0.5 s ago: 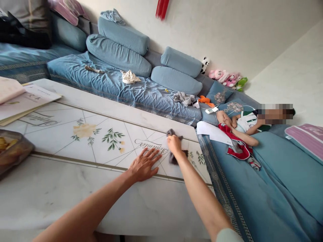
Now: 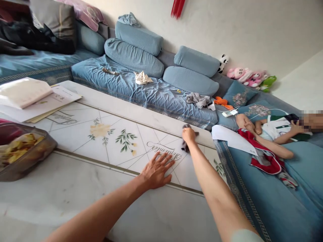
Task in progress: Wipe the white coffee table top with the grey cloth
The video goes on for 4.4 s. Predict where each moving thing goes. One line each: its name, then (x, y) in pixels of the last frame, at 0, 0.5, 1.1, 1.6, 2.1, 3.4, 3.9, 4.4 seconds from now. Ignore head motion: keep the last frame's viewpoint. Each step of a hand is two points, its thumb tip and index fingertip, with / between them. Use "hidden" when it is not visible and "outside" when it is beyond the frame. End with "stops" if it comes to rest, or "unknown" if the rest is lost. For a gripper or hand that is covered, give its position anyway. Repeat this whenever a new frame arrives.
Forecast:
grey cloth: (186, 140) (194, 143) (185, 174) (149, 154) hidden (162, 145) (162, 152) (163, 159)
clear grey plastic food container: (22, 151) (22, 151) (22, 151) (22, 151) (22, 151) (22, 151) (22, 151) (28, 148)
right hand: (182, 130)/(181, 132) (194, 132)/(192, 134) (178, 176)/(174, 169) (139, 155)/(139, 153) unknown

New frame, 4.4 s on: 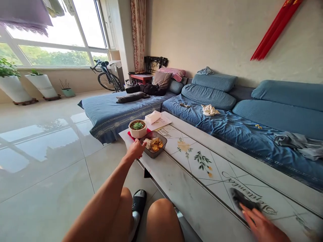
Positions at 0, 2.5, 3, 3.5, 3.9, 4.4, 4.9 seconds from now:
grey cloth: (243, 200) (223, 227) outside (271, 221) (241, 227) (237, 193) (242, 196)
clear grey plastic food container: (154, 145) (167, 121) stops
left hand: (145, 142)/(142, 145) (217, 197)/(210, 199) (233, 216)/(232, 224) outside/(220, 227) outside/(221, 228) stops
right hand: (245, 212)/(237, 206) (225, 198)/(222, 186) (244, 229)/(222, 220) (250, 202)/(252, 200) (225, 223)/(218, 208) (217, 178)/(218, 176) (219, 176)/(219, 174)

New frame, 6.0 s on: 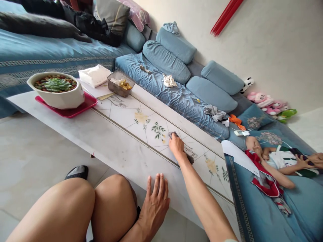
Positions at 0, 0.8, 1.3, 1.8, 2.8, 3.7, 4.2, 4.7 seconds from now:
grey cloth: (182, 148) (185, 172) (185, 170) (188, 168) (186, 155) (186, 141) (183, 144) (183, 145)
left hand: (170, 197)/(167, 181) (170, 196)/(167, 181) (170, 196)/(167, 181) (170, 197)/(167, 180) (170, 198)/(167, 182) (170, 147)/(170, 138) (170, 148)/(170, 138) unknown
right hand: (170, 138)/(171, 137) (172, 167)/(172, 167) (173, 166)/(172, 164) (178, 161)/(178, 159) (181, 140)/(180, 139) (185, 128)/(185, 127) (179, 130)/(178, 129) (177, 136)/(177, 135)

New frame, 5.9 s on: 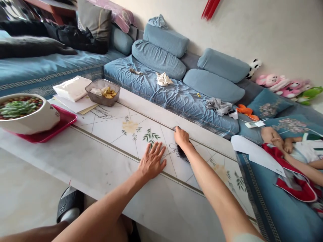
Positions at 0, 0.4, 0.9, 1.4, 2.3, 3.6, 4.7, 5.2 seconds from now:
grey cloth: (181, 147) (184, 154) (184, 156) (184, 159) (181, 143) (190, 163) (192, 158) (192, 154)
right hand: (175, 132)/(176, 131) (174, 146)/(174, 145) (172, 152)/(172, 150) (170, 156)/(171, 155) (178, 128)/(178, 128) (179, 155)/(179, 154) (183, 151)/(182, 150) (182, 146)/(182, 145)

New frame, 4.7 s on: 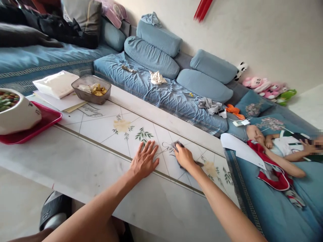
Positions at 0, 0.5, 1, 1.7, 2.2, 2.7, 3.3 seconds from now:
grey cloth: (185, 156) (185, 151) (182, 146) (175, 155) (172, 154) (168, 151) (170, 155)
left hand: (160, 158)/(159, 146) (159, 158)/(159, 146) (157, 155)/(157, 144) (149, 154)/(152, 144) (150, 155)/(152, 145) (150, 154)/(153, 145) (147, 152)/(151, 145)
right hand: (176, 149)/(176, 148) (175, 144)/(175, 143) (170, 134)/(170, 134) (163, 148)/(162, 147) (161, 146)/(161, 145) (160, 139)/(160, 139) (159, 147)/(160, 146)

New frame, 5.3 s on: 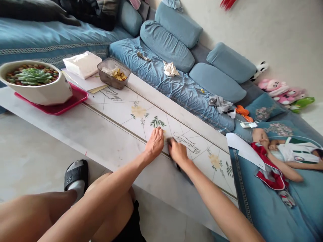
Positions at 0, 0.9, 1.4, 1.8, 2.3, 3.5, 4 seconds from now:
grey cloth: (174, 153) (185, 183) (201, 205) (202, 209) (183, 199) hidden (222, 172)
left hand: (159, 138)/(165, 135) (157, 137)/(163, 133) (149, 182)/(160, 170) (142, 188)/(156, 172) (146, 192)/(154, 176) (188, 173)/(193, 162) (188, 173)/(193, 162)
right hand: (170, 146)/(170, 144) (168, 177)/(166, 175) (182, 182)/(181, 180) (186, 191)/(182, 182) (164, 183)/(164, 174) unknown

